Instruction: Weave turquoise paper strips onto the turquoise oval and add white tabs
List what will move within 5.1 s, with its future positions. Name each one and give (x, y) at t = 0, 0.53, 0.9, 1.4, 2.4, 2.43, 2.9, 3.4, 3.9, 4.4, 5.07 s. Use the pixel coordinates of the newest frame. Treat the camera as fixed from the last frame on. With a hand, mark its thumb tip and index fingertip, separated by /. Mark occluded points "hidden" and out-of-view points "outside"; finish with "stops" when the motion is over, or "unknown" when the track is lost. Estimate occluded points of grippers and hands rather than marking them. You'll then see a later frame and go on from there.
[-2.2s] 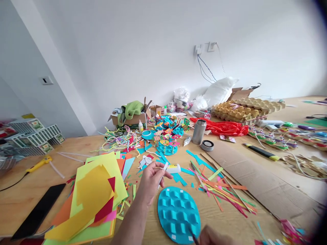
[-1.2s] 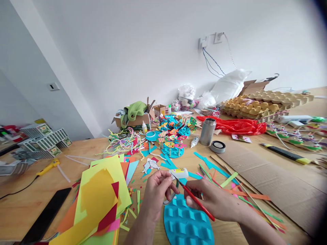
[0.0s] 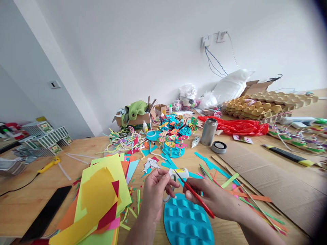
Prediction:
red-handled scissors: (194, 195) (194, 197) (192, 195) (192, 190) (196, 203) (196, 203) outside outside outside stops
white foam tape strip: (170, 174) (171, 175) (171, 174) (169, 175) (162, 173) (162, 173) (159, 172) (162, 174) (167, 176) (170, 179) (172, 178)
small white tab: hidden hidden hidden (178, 174) (176, 190) (176, 190) (172, 183) (178, 186) (184, 190) (190, 188) (191, 189)
left hand: (172, 172)/(170, 175) (175, 175)/(172, 177) (175, 175)/(172, 177) (174, 174)/(171, 177) (176, 183)/(164, 163) (176, 184)/(165, 163) (175, 181)/(162, 162) (179, 182)/(164, 163) (183, 186)/(169, 165) (188, 189)/(173, 168) (189, 188)/(174, 169)
right hand: (181, 196)/(192, 200) (181, 197)/(195, 202) (179, 197)/(195, 200) (181, 189)/(197, 194) (192, 201)/(198, 202) (192, 202)/(199, 203) (204, 240)/(207, 243) unknown

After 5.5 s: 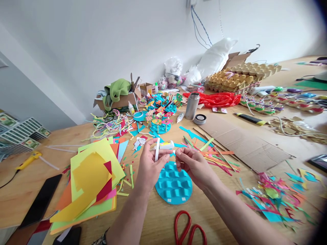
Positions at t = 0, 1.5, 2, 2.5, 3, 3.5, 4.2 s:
white foam tape strip: (157, 149) (148, 145) (148, 145) (148, 145) (148, 145) (151, 144) (167, 150)
small white tab: (174, 152) hidden hidden hidden hidden (172, 180) (172, 180)
left hand: (171, 153)/(160, 141) (159, 147)/(150, 138) (159, 147)/(150, 138) (159, 147)/(150, 138) (159, 146)/(150, 138) (156, 143)/(154, 140) (173, 153)/(169, 150)
right hand: (176, 150)/(178, 158) (175, 176)/(174, 182) (175, 176)/(175, 182) (175, 176)/(175, 180) (174, 177)/(176, 175) (170, 165)/(172, 168) (172, 148)/(174, 154)

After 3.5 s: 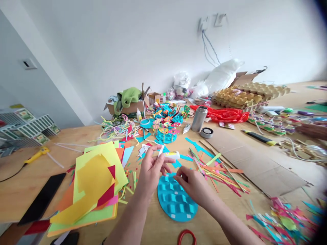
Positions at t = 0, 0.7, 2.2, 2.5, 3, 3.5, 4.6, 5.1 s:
red-handled scissors: (187, 238) hidden (197, 222) (200, 197) (201, 195) (201, 194) (195, 192) (196, 207)
white foam tape strip: (160, 152) (176, 160) (166, 162) (175, 162) (176, 168) (175, 167) (169, 160) (168, 163)
small white tab: hidden hidden hidden hidden hidden (181, 167) (175, 174) hidden
left hand: (166, 152)/(163, 148) (182, 164)/(178, 160) (173, 157)/(167, 161) (178, 162)/(172, 166) (186, 167)/(178, 171) (186, 167)/(178, 172) (180, 165)/(171, 159) (181, 172)/(171, 160)
right hand: (176, 176)/(178, 180) (181, 159)/(182, 165) (198, 223)/(196, 222) (189, 198)/(198, 202) (188, 192)/(201, 200) (187, 189)/(199, 200) (190, 193)/(196, 193) (193, 208)/(196, 209)

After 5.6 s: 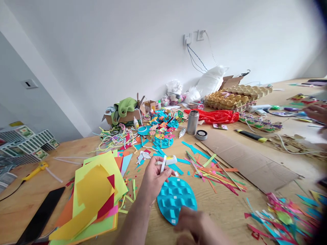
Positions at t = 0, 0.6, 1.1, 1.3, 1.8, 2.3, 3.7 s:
red-handled scissors: (192, 224) outside stops
white foam tape strip: (163, 164) (167, 166) (161, 164) (163, 164) (163, 164) (163, 164) (175, 170)
small white tab: hidden (181, 174) (192, 193) (193, 195) (192, 196) (193, 196) (194, 200)
left hand: (174, 168)/(165, 162) (176, 170)/(169, 164) (169, 165)/(162, 161) (171, 167)/(164, 163) (171, 166)/(164, 162) (172, 166)/(164, 162) (178, 172)/(175, 172)

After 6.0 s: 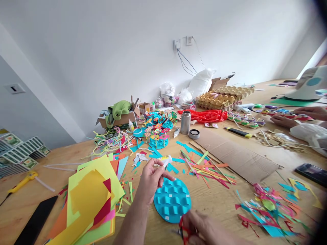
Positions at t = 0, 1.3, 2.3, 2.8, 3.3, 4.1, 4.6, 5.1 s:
red-handled scissors: (183, 231) (190, 193) (193, 195) (193, 212) outside stops
white foam tape strip: (166, 163) (168, 172) (159, 167) (157, 164) (154, 165) (149, 162) (142, 161) (139, 160)
small white tab: hidden hidden (175, 177) hidden hidden (163, 168) (158, 184) (154, 195)
left hand: (167, 165)/(163, 167) (175, 169)/(171, 173) (173, 173)/(171, 175) (172, 173)/(169, 177) (169, 169)/(167, 173) (163, 165)/(162, 169) (155, 159)/(155, 159) (149, 158)/(150, 157)
right hand: (188, 226)/(189, 230) (174, 191)/(186, 198) (185, 193)/(194, 192) (187, 207)/(193, 209) (178, 195)/(181, 204) (163, 166)/(167, 172) (161, 173)/(166, 179) (157, 191)/(156, 197)

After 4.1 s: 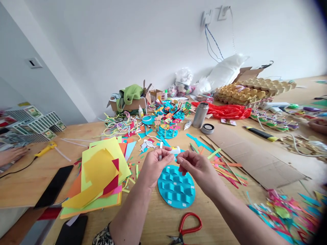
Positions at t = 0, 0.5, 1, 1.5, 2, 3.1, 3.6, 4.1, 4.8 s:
white foam tape strip: (161, 149) (153, 147) (149, 146) (149, 147) (150, 147) (149, 141) (130, 136) hidden hidden
small white tab: (175, 158) (165, 171) (159, 180) (159, 180) (159, 181) (160, 180) (160, 180) (160, 180) hidden
left hand: (175, 154)/(173, 158) (167, 147)/(166, 147) (161, 145)/(161, 144) (162, 145)/(161, 145) (162, 145)/(162, 145) (150, 141)/(152, 133) (130, 137)/(120, 128) (136, 143)/(133, 139) (159, 177)/(160, 166)
right hand: (176, 156)/(178, 162) (171, 161)/(175, 168) (163, 177)/(161, 182) (164, 177)/(163, 182) (163, 175)/(162, 177) (161, 175)/(164, 174) unknown

